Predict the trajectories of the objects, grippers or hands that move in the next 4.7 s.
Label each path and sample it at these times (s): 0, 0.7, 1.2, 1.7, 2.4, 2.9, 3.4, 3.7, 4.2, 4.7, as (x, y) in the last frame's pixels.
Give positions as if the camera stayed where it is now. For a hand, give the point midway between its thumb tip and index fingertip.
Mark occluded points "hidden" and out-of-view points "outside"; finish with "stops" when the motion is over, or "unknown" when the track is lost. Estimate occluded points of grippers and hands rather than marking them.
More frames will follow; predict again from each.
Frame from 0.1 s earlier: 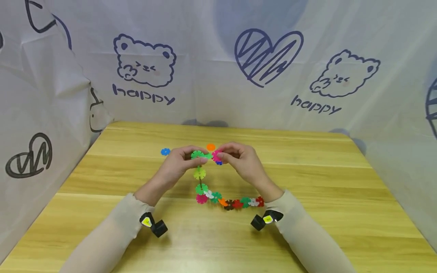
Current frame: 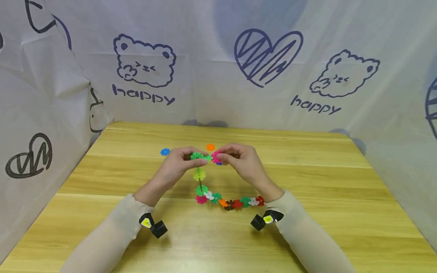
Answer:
multicolored chain of plastic snowflake discs: (202, 190) (211, 191) (199, 197) (182, 209) (183, 209) (186, 207) (199, 198) (202, 192) stops
pink snowflake disc: (216, 158) (217, 158) (206, 162) (189, 170) (191, 169) (195, 169) (208, 160) (212, 156) stops
pink snowflake disc: (201, 199) (201, 199) (201, 199) (201, 199) (204, 196) (212, 187) (221, 157) stops
left hand: (207, 158) (210, 159) (203, 159) (188, 167) (189, 167) (193, 165) (206, 157) (210, 153) stops
right hand: (215, 153) (214, 155) (211, 160) (201, 192) (201, 194) (207, 186) (221, 154) (223, 152) (222, 153) (221, 156)

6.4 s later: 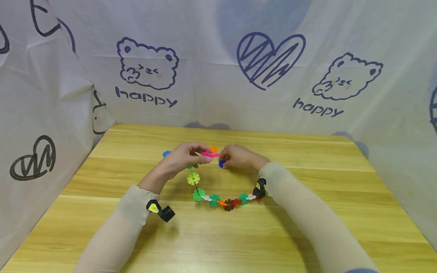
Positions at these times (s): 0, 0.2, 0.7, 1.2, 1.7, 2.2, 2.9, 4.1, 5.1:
multicolored chain of plastic snowflake discs: (199, 195) (199, 194) (200, 195) (202, 196) (203, 197) (205, 198) (198, 199) (181, 203) (187, 201)
pink snowflake disc: (206, 155) (205, 155) (207, 156) (209, 156) (211, 159) (211, 160) (203, 165) (179, 166) (185, 165)
pink snowflake disc: (214, 155) (214, 156) (217, 156) (219, 158) (220, 160) (220, 161) (212, 158) (187, 160) (192, 162)
dark blue snowflake disc: (222, 164) (225, 163) (228, 153) (232, 155) (229, 158) (227, 158) (218, 157) (195, 156) (200, 156)
left hand: (210, 156) (211, 156) (214, 156) (217, 158) (219, 160) (219, 160) (213, 159) (193, 156) (198, 156)
right hand: (220, 163) (223, 163) (225, 150) (231, 151) (226, 155) (224, 154) (217, 153) (210, 148) (215, 147)

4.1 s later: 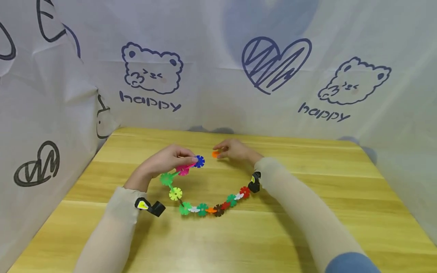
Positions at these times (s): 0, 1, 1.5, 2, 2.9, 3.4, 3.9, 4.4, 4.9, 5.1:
multicolored chain of plastic snowflake discs: (185, 209) (191, 207) (196, 209) (198, 211) (199, 216) (207, 219) (202, 216) (185, 225) (168, 224) (167, 222)
pink snowflake disc: (183, 171) (189, 170) (193, 172) (196, 173) (195, 179) (203, 179) (194, 178) (173, 186) (163, 183) (164, 181)
pink snowflake disc: (190, 165) (196, 166) (201, 169) (204, 170) (201, 175) (211, 175) (202, 173) (181, 180) (171, 177) (171, 177)
dark blue snowflake disc: (199, 161) (204, 161) (210, 163) (212, 165) (209, 170) (217, 170) (208, 168) (188, 174) (179, 173) (179, 173)
orange snowflake disc: (216, 154) (220, 153) (225, 154) (220, 162) (216, 166) (224, 167) (215, 163) (194, 168) (186, 169) (186, 168)
left hand: (197, 161) (202, 161) (207, 163) (210, 164) (202, 160) (197, 158) (208, 163) (188, 169) (180, 169) (181, 167)
right hand: (214, 152) (219, 152) (224, 153) (219, 160) (215, 166) (223, 165) (213, 162) (197, 150) (191, 161) (194, 162)

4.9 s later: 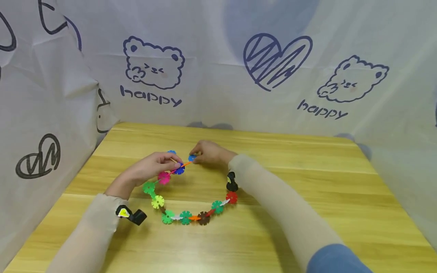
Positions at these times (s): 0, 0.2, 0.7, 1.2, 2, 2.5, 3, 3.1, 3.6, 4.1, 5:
multicolored chain of plastic snowflake discs: (169, 218) (168, 216) (175, 215) (189, 211) (194, 210) (196, 212) (197, 211) (197, 211) (198, 216) (204, 216) (229, 221)
pink snowflake disc: (164, 177) (165, 176) (172, 175) (187, 173) (195, 174) (195, 174) (194, 173) (194, 173) (193, 177) (195, 177) (202, 193)
pink snowflake disc: (172, 172) (172, 172) (179, 172) (194, 170) (202, 171) (202, 170) (202, 169) (201, 169) (200, 172) (201, 171) (205, 184)
dark blue snowflake disc: (180, 168) (180, 168) (187, 167) (203, 165) (209, 168) (210, 167) (208, 165) (208, 164) (206, 168) (208, 166) (208, 175)
orange snowflake disc: (186, 164) (187, 163) (194, 162) (210, 160) (216, 164) (216, 162) (215, 161) (215, 161) (214, 163) (214, 161) (212, 167)
light blue snowflake disc: (192, 158) (195, 159) (211, 156) (222, 157) (224, 160) (224, 158) (222, 157) (222, 157) (220, 159) (219, 155) (213, 158)
light blue snowflake disc: (171, 152) (171, 152) (171, 152) (171, 152) (171, 152) (171, 152) (172, 153) (172, 153) (172, 153) (185, 149) (217, 145)
left hand: (181, 164) (182, 163) (193, 163) (208, 162) (214, 161) (213, 160) (200, 152) (192, 150) (175, 152) (189, 150) (216, 143)
right hand: (191, 157) (194, 158) (208, 152) (220, 153) (224, 157) (223, 155) (223, 158) (223, 158) (221, 158) (219, 155) (214, 158)

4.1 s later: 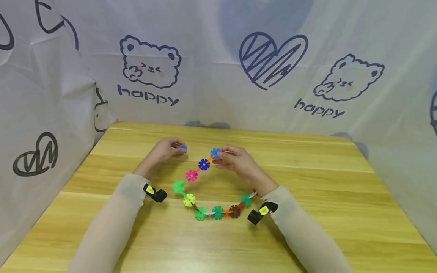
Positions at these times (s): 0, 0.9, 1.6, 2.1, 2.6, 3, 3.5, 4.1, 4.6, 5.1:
multicolored chain of plastic snowflake discs: (201, 214) (225, 218) (236, 212) (238, 211) (236, 207) (237, 207) (235, 205) (230, 207) (245, 204) (252, 202)
pink snowflake disc: (191, 175) (198, 191) (208, 193) (210, 194) (211, 185) (211, 182) (208, 181) (205, 182) (216, 190) (222, 192)
pink snowflake disc: (198, 170) (202, 183) (210, 184) (211, 185) (213, 176) (213, 175) (210, 173) (208, 175) (219, 183) (224, 184)
dark blue snowflake disc: (204, 165) (204, 174) (210, 174) (211, 175) (214, 167) (215, 166) (212, 165) (211, 167) (222, 174) (226, 176)
orange snowflake disc: (210, 159) (208, 165) (212, 165) (213, 166) (217, 159) (218, 158) (214, 157) (216, 160) (226, 168) (229, 169)
light blue snowflake disc: (216, 154) (209, 156) (212, 156) (213, 157) (217, 151) (220, 149) (217, 149) (222, 153) (232, 160) (234, 160)
light blue snowflake disc: (182, 148) (213, 143) (216, 148) (217, 149) (220, 142) (223, 140) (219, 141) (226, 145) (237, 153) (238, 152)
left hand: (187, 149) (213, 141) (217, 143) (219, 145) (219, 139) (220, 142) (217, 143) (222, 146) (235, 154) (236, 154)
right hand: (216, 154) (211, 157) (213, 156) (214, 156) (218, 150) (226, 144) (259, 149) (253, 153) (244, 141) (241, 140)

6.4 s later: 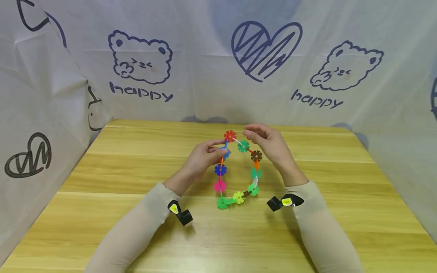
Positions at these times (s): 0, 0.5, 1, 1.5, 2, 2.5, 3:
multicolored chain of plastic snowflake discs: (253, 190) (251, 131) (256, 118) (253, 137) (251, 147) (248, 155) (247, 158)
pink snowflake disc: (221, 186) (227, 154) (246, 150) (249, 168) (250, 175) (249, 180) (249, 183)
pink snowflake disc: (221, 178) (221, 149) (238, 149) (242, 168) (242, 175) (242, 180) (241, 182)
dark blue snowflake disc: (221, 170) (215, 144) (230, 147) (233, 167) (234, 175) (234, 180) (233, 182)
orange snowflake disc: (222, 162) (209, 138) (222, 145) (226, 166) (226, 174) (226, 179) (226, 181)
light blue snowflake disc: (225, 152) (204, 132) (214, 141) (218, 163) (219, 172) (218, 179) (217, 180)
light blue snowflake disc: (226, 144) (197, 124) (207, 139) (210, 161) (211, 170) (210, 177) (210, 177)
left hand: (225, 145) (200, 125) (206, 135) (206, 157) (204, 163) (204, 169) (211, 171)
right hand: (243, 131) (248, 133) (256, 133) (258, 149) (258, 157) (255, 162) (248, 167)

